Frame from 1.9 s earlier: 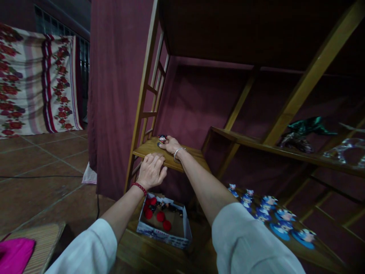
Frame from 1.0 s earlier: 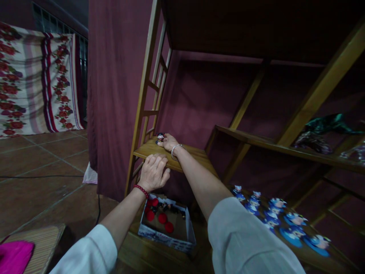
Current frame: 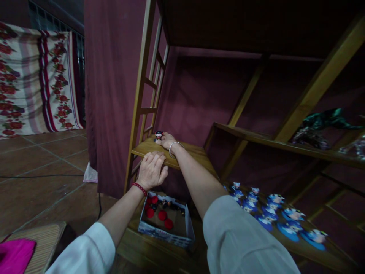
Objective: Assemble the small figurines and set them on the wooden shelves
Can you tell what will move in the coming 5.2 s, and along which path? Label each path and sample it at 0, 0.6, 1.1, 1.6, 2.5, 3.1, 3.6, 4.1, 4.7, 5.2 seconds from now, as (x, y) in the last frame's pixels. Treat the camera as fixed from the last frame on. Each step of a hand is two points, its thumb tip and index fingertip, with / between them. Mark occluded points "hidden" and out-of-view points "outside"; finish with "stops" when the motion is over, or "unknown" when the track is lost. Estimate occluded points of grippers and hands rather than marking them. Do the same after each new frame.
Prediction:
left hand: (166, 167)/(167, 158) (166, 167)/(167, 158) (166, 168)/(167, 159) (166, 170)/(167, 159) (160, 187)/(164, 162) (158, 181)/(165, 160) (161, 178)/(164, 159) (161, 223)/(162, 218) (165, 225)/(163, 231) (163, 225)/(161, 231)

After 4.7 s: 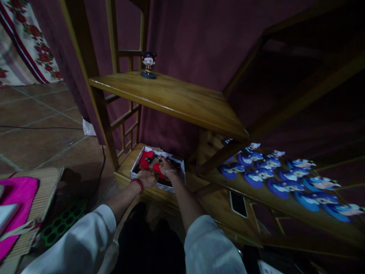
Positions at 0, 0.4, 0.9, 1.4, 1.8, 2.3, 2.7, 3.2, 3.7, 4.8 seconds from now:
small black-haired doll figurine: hidden hidden hidden (162, 164) (164, 168) (165, 179) (165, 190) (163, 197) (166, 200) (168, 199)
left hand: (158, 177)/(156, 181) (157, 177)/(155, 181) (158, 177)/(155, 180) (158, 176)/(156, 180) (154, 175)/(157, 166) (158, 180)/(162, 175) (166, 195)/(165, 193) (161, 203)/(159, 199) (163, 209)/(161, 206) (163, 213)/(162, 210)

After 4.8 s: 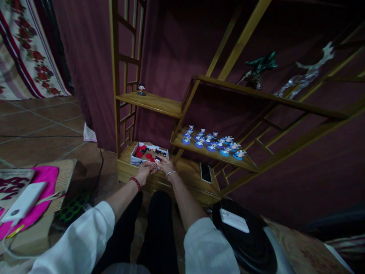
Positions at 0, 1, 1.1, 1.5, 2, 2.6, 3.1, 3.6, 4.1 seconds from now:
small black-haired doll figurine: (157, 161) (158, 152) (157, 153) (157, 152) (158, 154) (156, 160) (149, 160) hidden hidden
left hand: (154, 167)/(154, 165) (147, 159)/(151, 158) (147, 159)/(150, 158) (146, 155)/(147, 155) (145, 154)/(147, 151) (145, 153)/(147, 149) (146, 147)/(147, 147) (145, 146)/(147, 146) (149, 149)/(150, 149)
right hand: (156, 163)/(157, 158) (158, 154)/(158, 151) (158, 154)/(158, 150) (157, 154)/(156, 149) (157, 156)/(157, 152) (156, 160)/(153, 157) (149, 161)/(146, 159) (148, 159)/(146, 158) (153, 153)/(153, 148)

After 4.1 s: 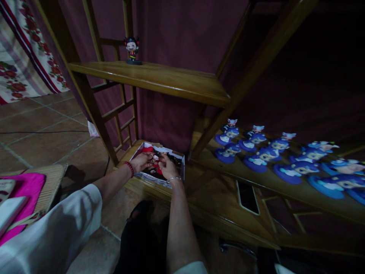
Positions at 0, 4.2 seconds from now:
left hand: (154, 155)/(155, 156) (155, 169)/(158, 168)
right hand: (160, 163)/(160, 153) (164, 177)/(160, 174)

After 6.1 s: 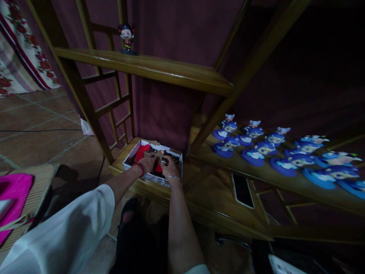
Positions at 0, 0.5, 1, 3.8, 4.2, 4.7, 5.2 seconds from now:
small black-haired doll figurine: (164, 161) (164, 161) (167, 160) (174, 182) (182, 232) hidden hidden
round red figurine base: hidden hidden hidden (160, 184) (151, 261) hidden hidden
right hand: (163, 162)/(163, 157) (163, 162)/(163, 157) (166, 161)/(166, 155) (172, 186)/(173, 173) (175, 250)/(175, 212) unknown

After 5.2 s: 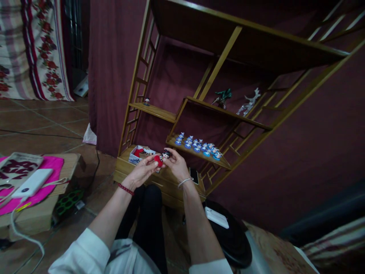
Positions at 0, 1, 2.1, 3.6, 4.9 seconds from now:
left hand: (159, 163)/(161, 156) (161, 165)/(163, 162) (158, 164)/(161, 163) (159, 166)/(158, 161) (159, 165)/(160, 160)
right hand: (163, 160)/(164, 149) (164, 162)/(165, 152) (162, 163)/(160, 154) stops

